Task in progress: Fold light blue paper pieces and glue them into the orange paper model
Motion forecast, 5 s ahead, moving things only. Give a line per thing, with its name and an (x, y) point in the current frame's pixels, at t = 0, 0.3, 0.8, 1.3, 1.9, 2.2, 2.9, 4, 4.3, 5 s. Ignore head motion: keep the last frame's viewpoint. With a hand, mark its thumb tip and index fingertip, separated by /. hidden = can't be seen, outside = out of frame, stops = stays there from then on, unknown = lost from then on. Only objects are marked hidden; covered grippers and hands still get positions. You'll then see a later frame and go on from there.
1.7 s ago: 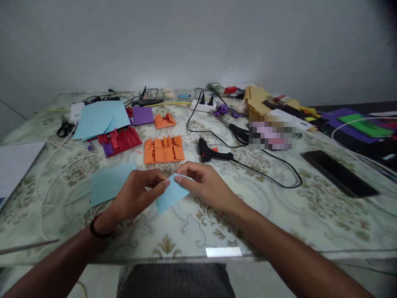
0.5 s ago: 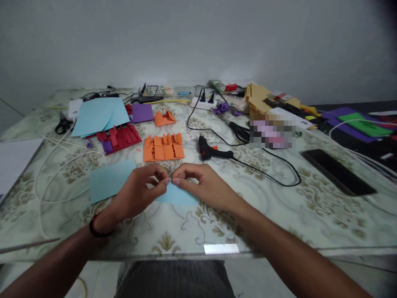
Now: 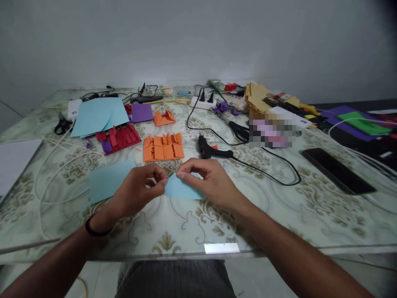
small folded light blue paper: (182, 187) (191, 177) (176, 191) (169, 178) (172, 186) (173, 193) (174, 187) (166, 178) (171, 186) (172, 180)
left hand: (166, 182)/(164, 185) (162, 170)/(161, 176) (174, 183)/(161, 195) (167, 173)/(164, 182) (171, 177)/(163, 187) (167, 178)/(169, 177) (169, 178)/(172, 171) (161, 165)/(162, 171) (168, 173)/(169, 167) (173, 183)/(166, 177)
right hand: (177, 173)/(178, 177) (188, 161)/(189, 166) (176, 177)/(177, 180) (185, 168)/(185, 164) (175, 177)/(173, 176) (175, 179)/(172, 174) (174, 176)/(176, 168) (179, 188)/(164, 170) (172, 200)/(159, 191) (172, 186)/(176, 180)

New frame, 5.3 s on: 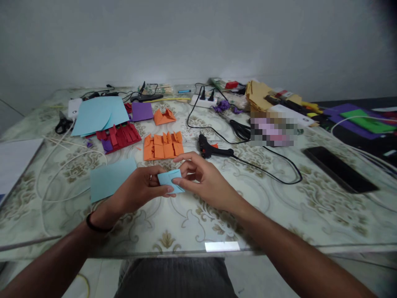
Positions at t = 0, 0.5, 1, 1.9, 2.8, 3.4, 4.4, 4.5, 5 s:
small folded light blue paper: (171, 181) (166, 177) (167, 184) (167, 171) (171, 162) (176, 168) (170, 179) (168, 178) (171, 180)
left hand: (176, 189)/(172, 185) (168, 171)/(164, 179) (170, 176)/(151, 191) (170, 180)/(160, 163) (167, 178)/(155, 154) (164, 177)/(171, 175) (172, 181)/(167, 172) (171, 180)/(165, 168) (170, 176)/(170, 178)
right hand: (173, 180)/(173, 164) (171, 176)/(177, 183) (169, 180)/(176, 188) (176, 172)/(179, 168) (177, 171)/(180, 170) (181, 176)/(176, 173) (184, 174)/(174, 180) (182, 176)/(171, 181) (175, 175)/(181, 161)

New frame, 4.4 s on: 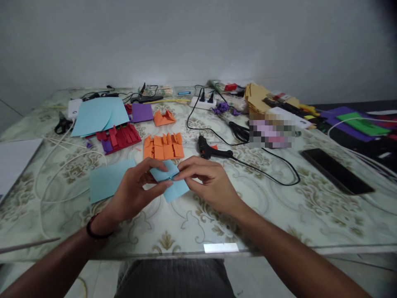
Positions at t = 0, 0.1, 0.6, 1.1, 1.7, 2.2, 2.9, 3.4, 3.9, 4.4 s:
left hand: (172, 182)/(167, 173) (172, 181)/(165, 169) (170, 177)/(170, 179) (169, 177)/(174, 171) (171, 178)/(173, 176) (173, 179)/(173, 181) (170, 177)/(165, 167) (169, 173)/(162, 180) (172, 176)/(163, 177) (171, 175)/(156, 178)
right hand: (184, 175)/(174, 181) (182, 177)/(171, 182) (175, 176)/(181, 162) (173, 176)/(175, 164) (172, 176)/(176, 168) (169, 179)/(173, 176) (175, 175)/(176, 172) (175, 175)/(182, 175) (175, 174)/(182, 174) (173, 177)/(186, 168)

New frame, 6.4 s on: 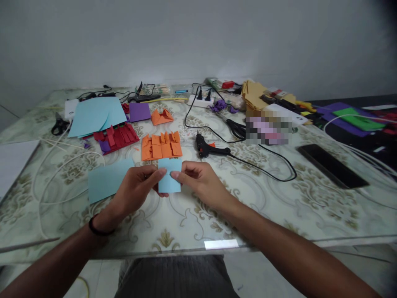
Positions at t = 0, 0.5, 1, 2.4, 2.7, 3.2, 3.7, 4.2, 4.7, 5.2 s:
left hand: (168, 171)/(162, 189) (167, 169)/(163, 185) (171, 176)/(164, 183) (167, 174)/(164, 180) (171, 181)/(167, 187) (172, 179)/(172, 182) (172, 180)/(170, 184) (167, 174)/(166, 182) (169, 175)/(164, 184) (169, 177)/(162, 187)
right hand: (170, 173)/(183, 183) (170, 170)/(181, 180) (167, 178)/(179, 188) (170, 175)/(183, 187) (172, 175)/(177, 182) (172, 173)/(180, 180) (172, 176)/(177, 183) (168, 182)/(174, 185) (174, 178)/(181, 181) (169, 177)/(183, 184)

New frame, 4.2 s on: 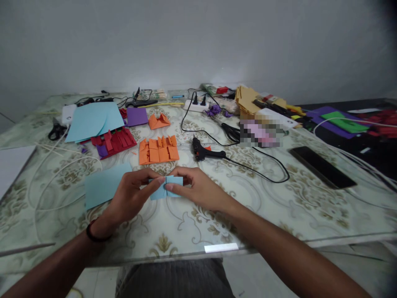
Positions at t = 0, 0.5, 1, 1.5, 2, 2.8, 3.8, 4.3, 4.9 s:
small folded light blue paper: (167, 187) (170, 182) (167, 184) (165, 178) (166, 176) (165, 171) (165, 184) (166, 186) (167, 188)
left hand: (163, 178)/(163, 186) (166, 179)/(161, 188) (166, 181)/(159, 191) (167, 176)/(162, 190) (165, 174)/(164, 188) (152, 167)/(154, 160) (160, 181)/(160, 183) (163, 185)/(167, 182) (160, 185)/(165, 187)
right hand: (165, 186)/(171, 189) (171, 182)/(178, 185) (166, 181)/(180, 187) (165, 177)/(176, 185) (169, 173)/(175, 181) (172, 178)/(169, 176) (170, 184)/(174, 187) (173, 186)/(171, 184) (174, 184)/(169, 188)

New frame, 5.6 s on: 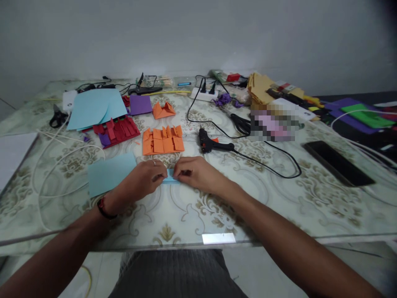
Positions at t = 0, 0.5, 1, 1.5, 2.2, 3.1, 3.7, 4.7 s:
left hand: (163, 175)/(165, 182) (165, 178)/(169, 176) (166, 180)/(168, 181) (167, 179)/(169, 182) (166, 180)/(166, 183) (166, 180)/(168, 188) (159, 206)/(170, 187) (167, 190)/(166, 190)
right hand: (177, 176)/(175, 181) (176, 180)/(171, 175) (178, 183)/(173, 180) (180, 182)/(174, 182) (174, 183)/(176, 184) (177, 181)/(174, 181) (183, 201)/(167, 187) (179, 186)/(172, 186)

